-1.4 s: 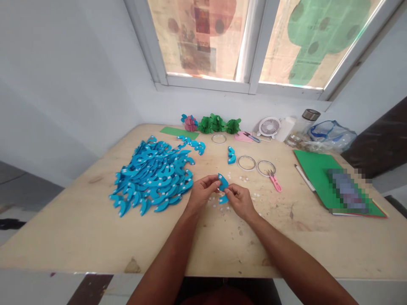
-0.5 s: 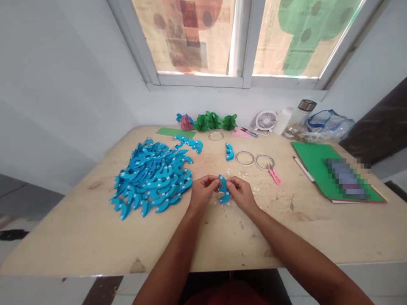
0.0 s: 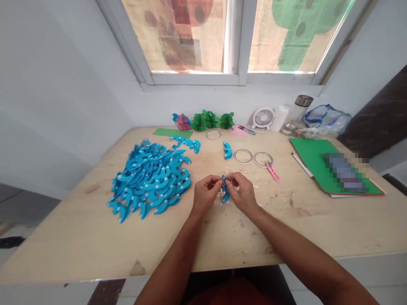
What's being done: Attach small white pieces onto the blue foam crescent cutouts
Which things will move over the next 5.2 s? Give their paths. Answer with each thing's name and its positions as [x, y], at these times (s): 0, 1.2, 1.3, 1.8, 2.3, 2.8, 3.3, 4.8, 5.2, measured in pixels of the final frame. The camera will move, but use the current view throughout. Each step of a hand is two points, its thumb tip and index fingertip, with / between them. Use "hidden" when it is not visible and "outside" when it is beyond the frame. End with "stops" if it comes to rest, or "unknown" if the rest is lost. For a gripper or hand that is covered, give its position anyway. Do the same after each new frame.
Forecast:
blue foam double-crescent cutout: [225, 187] [226, 188] [226, 188] [223, 186] [219, 182] [220, 178] stops
left hand: [225, 182]/[224, 182] [226, 185]/[228, 185] [226, 185]/[228, 186] [218, 179]/[218, 179] [213, 176]/[212, 176] [222, 180]/[221, 180] [222, 181]/[221, 178] [225, 182]/[222, 178] [224, 183]/[224, 178]

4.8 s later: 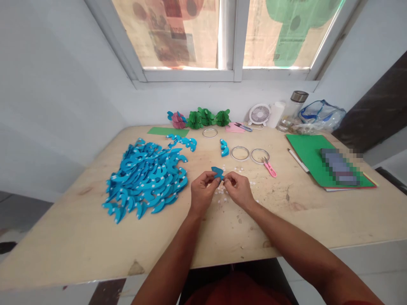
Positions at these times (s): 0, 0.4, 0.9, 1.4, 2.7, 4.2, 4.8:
left hand: [221, 180]/[219, 175] [221, 180]/[221, 175] [219, 179]/[215, 174] [214, 176]/[210, 172] [219, 179]/[219, 179] [218, 179]/[219, 181] [217, 181]/[218, 183]
right hand: [226, 182]/[224, 184] [225, 182]/[223, 184] [227, 180]/[226, 183] [228, 175]/[225, 178] [224, 182]/[222, 183] [232, 172]/[227, 169] [223, 177]/[222, 181]

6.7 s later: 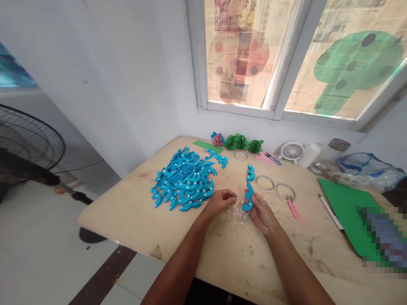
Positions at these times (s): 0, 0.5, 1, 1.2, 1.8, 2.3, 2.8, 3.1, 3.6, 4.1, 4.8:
blue foam double-crescent cutout: hidden [207, 175] [227, 177] [232, 176] [243, 183] [242, 182] [245, 188] [248, 192] [248, 193] [249, 195] [242, 201]
left hand: [236, 200]/[238, 199] [207, 178]/[203, 181] [225, 185]/[223, 188] [233, 185]/[228, 187] [235, 195]/[236, 201] [238, 196]/[238, 199] [244, 202]/[243, 204] [247, 207]/[247, 208] [247, 209]/[247, 208] [250, 211]/[251, 210] [241, 192]/[238, 195]
right hand: [252, 197]/[247, 191] [252, 196]/[248, 191] [253, 195]/[249, 190] [253, 195]/[249, 190] [254, 195]/[249, 190] [254, 195]/[249, 191] [254, 195]/[249, 191] [253, 196]/[251, 194] [252, 197]/[249, 193] [249, 200]/[248, 194] [244, 201]/[243, 194]

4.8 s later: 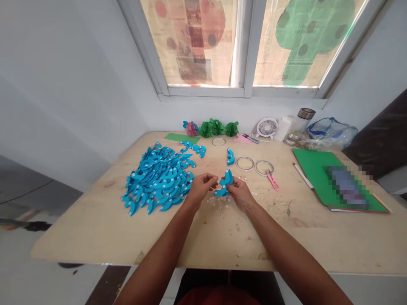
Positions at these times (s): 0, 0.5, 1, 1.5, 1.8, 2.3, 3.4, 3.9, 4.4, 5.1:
blue foam double-crescent cutout: [223, 186] [214, 179] [225, 185] stops

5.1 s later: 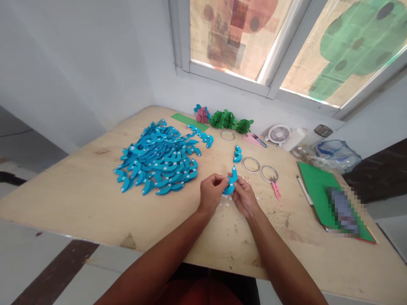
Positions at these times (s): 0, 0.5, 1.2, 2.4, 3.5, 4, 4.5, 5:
blue foam double-crescent cutout: [231, 180] [231, 180] [231, 180] [232, 183] [234, 184] [235, 185] [235, 186] [236, 189]
blue foam double-crescent cutout: [231, 182] [231, 182] [231, 182] [232, 185] [233, 185] [234, 186] [235, 187] [236, 191]
left hand: [229, 180]/[228, 182] [229, 181]/[227, 182] [227, 180]/[226, 182] [230, 181]/[225, 182] [232, 183]/[231, 179] [231, 184]/[232, 180] [233, 185]/[235, 183] [232, 188]/[237, 186]
right hand: [233, 183]/[230, 174] [233, 183]/[230, 174] [232, 184]/[230, 175] [237, 180]/[232, 176] [240, 181]/[236, 180] [240, 180]/[236, 177] [240, 180]/[238, 177] [242, 178]/[239, 177]

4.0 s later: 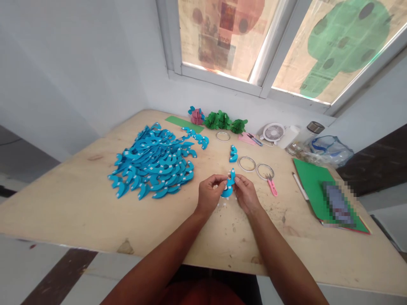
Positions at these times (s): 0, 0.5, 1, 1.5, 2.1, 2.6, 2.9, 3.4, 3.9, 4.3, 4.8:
blue foam double-crescent cutout: [230, 184] [231, 185] [232, 188] [229, 185] [234, 181] [239, 179] stops
blue foam double-crescent cutout: [230, 186] [230, 187] [232, 190] [229, 186] [233, 183] [238, 181] stops
right hand: [236, 179]/[231, 176] [235, 179]/[233, 177] [238, 177]/[235, 176] [239, 176]/[232, 176] [236, 178]/[235, 186] stops

